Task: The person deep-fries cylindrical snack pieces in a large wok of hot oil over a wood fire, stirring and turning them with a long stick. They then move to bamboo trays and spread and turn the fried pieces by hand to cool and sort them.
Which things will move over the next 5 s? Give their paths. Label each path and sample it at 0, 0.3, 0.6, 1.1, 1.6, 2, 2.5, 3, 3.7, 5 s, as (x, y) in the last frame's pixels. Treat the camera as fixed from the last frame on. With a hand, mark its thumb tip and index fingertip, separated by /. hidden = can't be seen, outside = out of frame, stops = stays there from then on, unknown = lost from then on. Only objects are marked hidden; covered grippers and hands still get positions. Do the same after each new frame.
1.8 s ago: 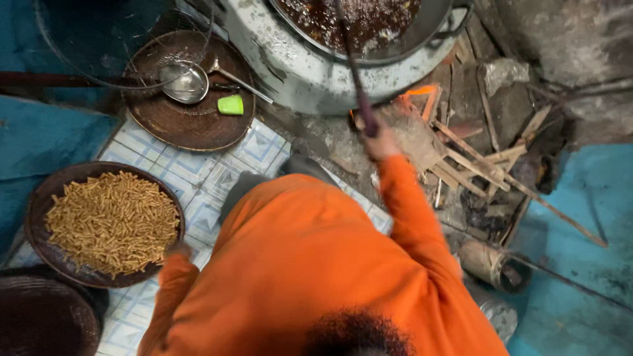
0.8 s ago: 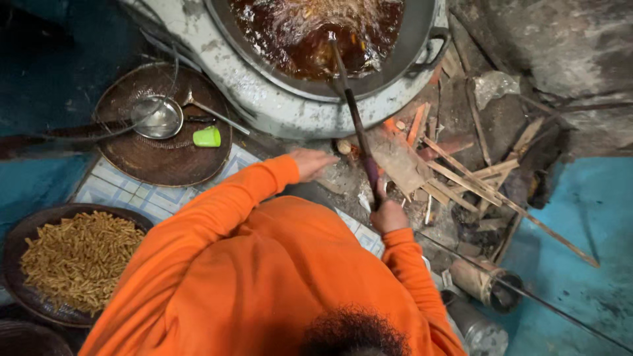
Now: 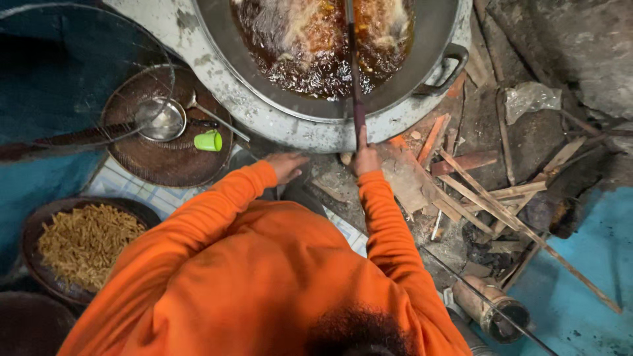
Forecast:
long-handled metal frying ladle with dark maroon grip: (353, 61) (316, 53) (291, 80) (350, 126) (359, 106) (330, 110) (302, 127) (301, 154) (338, 228) (313, 39)
left hand: (301, 172)/(311, 157) (295, 140)/(315, 122) (298, 159)/(320, 143) (351, 213)/(355, 209) (354, 163)/(357, 164) (319, 170)/(329, 165) (305, 193)/(307, 181) (309, 214)/(313, 206) (407, 346)/(397, 336) (324, 85)/(333, 84)
right hand: (351, 153)/(366, 117) (325, 152)/(335, 114) (304, 190)/(314, 155) (320, 262)/(349, 233) (331, 191)/(346, 179) (319, 196)/(328, 181) (307, 218)/(305, 203) (323, 250)/(319, 233) outside (304, 140)/(328, 102)

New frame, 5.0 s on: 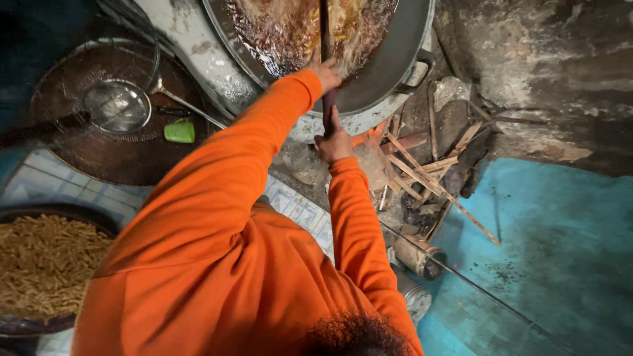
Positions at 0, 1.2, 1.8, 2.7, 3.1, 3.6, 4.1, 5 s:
long-handled metal frying ladle with dark maroon grip: (325, 42) (340, 179) (343, 163) (337, 55) (356, 72) (349, 115) (350, 160) (351, 155)
left hand: (332, 86)/(337, 84) (349, 230)/(356, 226) (354, 217)/(366, 207) (341, 106)/(360, 90) (343, 125)/(370, 100) (342, 181)/(364, 154) (346, 218)/(351, 212) (368, 224)/(378, 220)
right hand: (316, 138)/(338, 102) (376, 300)/(386, 271) (397, 272)/(403, 262) (338, 146)/(351, 116) (340, 146)/(365, 115) (342, 199)/(355, 171) (353, 265)/(366, 233) (392, 259)/(406, 245)

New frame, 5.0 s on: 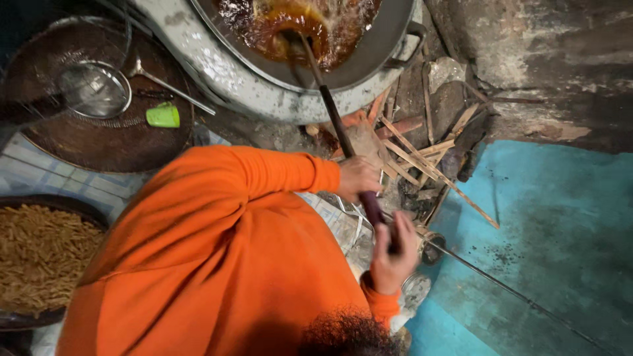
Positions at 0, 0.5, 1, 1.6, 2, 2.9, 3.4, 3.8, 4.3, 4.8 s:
long-handled metal frying ladle with dark maroon grip: (336, 121) (331, 69) (317, 32) (281, 71) (300, 129) (319, 117) (319, 49) (302, 16) (276, 69) (299, 138)
left hand: (358, 197)/(368, 192) (341, 138)/(347, 135) (326, 92)/(327, 89) (297, 143)/(299, 136) (313, 194)/(317, 187) (331, 190)/(335, 184) (323, 123)/(328, 123) (309, 94)/(316, 93) (288, 144)/(297, 138) (313, 202)/(316, 195)
right hand: (381, 225)/(396, 211) (341, 163)/(353, 140) (313, 118)/(330, 82) (297, 177)/(308, 139) (322, 240)/(332, 202) (334, 217)/(351, 202) (318, 145)/(336, 117) (298, 120)/(318, 81) (292, 175)/(305, 139) (326, 248)/(336, 212)

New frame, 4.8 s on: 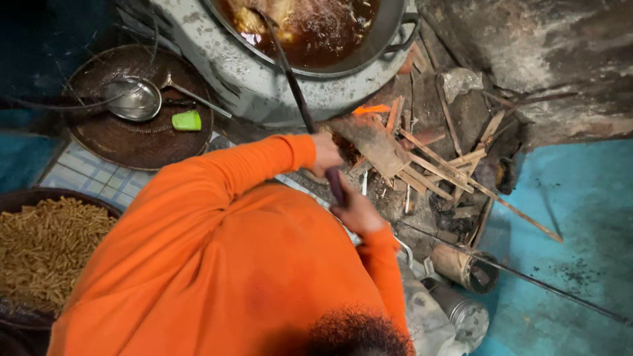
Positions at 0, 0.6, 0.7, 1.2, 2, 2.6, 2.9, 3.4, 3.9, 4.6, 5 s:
long-handled metal frying ladle with dark maroon grip: (299, 99) (335, 100) (318, 83) (303, 57) (334, 7) (366, 65) (367, 88) (353, 122) (335, 83) (316, 38) outside
left hand: (321, 173)/(324, 165) (377, 183)/(383, 178) (350, 169)/(354, 164) (310, 131)/(325, 116) (250, 125)/(257, 105) (258, 157)/(258, 140) (288, 163)/(296, 146) (384, 188)/(395, 184) (369, 174)/(374, 161) (324, 100)/(332, 97) (318, 59)/(323, 63)
right hand: (334, 208)/(342, 171) (426, 195)/(431, 184) (370, 176)/(378, 163) (310, 152)/(320, 125) (347, 80)/(348, 49) (374, 136)/(376, 106) (369, 177)/(378, 148) (395, 246)/(413, 213) (395, 181)/(405, 165) (314, 135)/(331, 105) (301, 90)/(321, 56)

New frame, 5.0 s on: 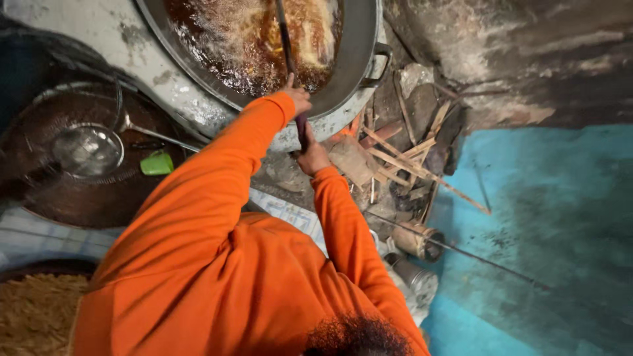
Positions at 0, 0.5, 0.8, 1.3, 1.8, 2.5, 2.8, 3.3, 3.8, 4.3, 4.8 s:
long-handled metal frying ladle with dark maroon grip: (288, 51) (258, 87) (267, 124) (333, 187) (330, 169) (304, 79) (293, 54) (271, 92) (290, 157) (342, 193) (318, 170)
left hand: (303, 110)/(307, 112) (273, 151)/(280, 146) (287, 185)/(293, 176) (365, 245)/(370, 237) (364, 228)/(362, 220) (327, 135)/(331, 135) (308, 112)/(313, 113) (289, 155)/(293, 147) (306, 200)/(305, 195) (376, 247)/(377, 242) (346, 224)/(350, 213)
right hand: (292, 149)/(309, 113) (285, 193)/(291, 157) (304, 228)/(307, 192) (400, 303)/(400, 268) (423, 271)/(428, 261) (328, 166)/(338, 142) (303, 148)/(318, 114) (300, 186)/(303, 152) (322, 245)/(327, 214) (417, 308)/(425, 274) (377, 263)/(389, 252)

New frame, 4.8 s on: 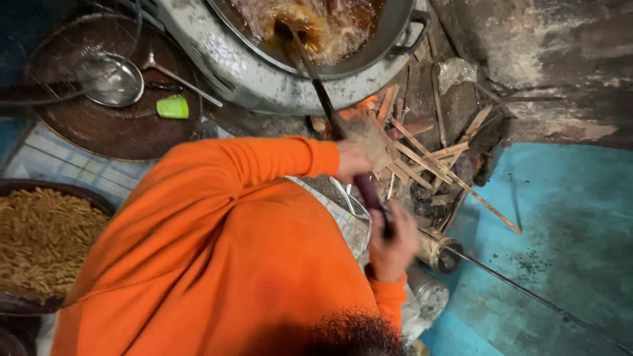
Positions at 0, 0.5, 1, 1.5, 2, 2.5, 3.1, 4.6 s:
long-handled metal frying ladle with dark maroon grip: (329, 111) (307, 56) (328, 8) (356, 37) (357, 86) (346, 121) (345, 104) (276, 6)
left hand: (352, 183)/(359, 173) (315, 122)/(325, 109) (286, 127)/(297, 107) (195, 147)/(202, 136) (263, 151)/(266, 140) (361, 195)/(376, 191) (380, 197)/(387, 186) (280, 86)/(289, 80)
right hand: (376, 216)/(392, 205) (313, 154)/(324, 128) (335, 92)/(343, 55) (360, 114)/(365, 82) (352, 173)/(366, 144) (360, 247)/(373, 223) (421, 233)/(431, 216) (278, 122)/(294, 90)

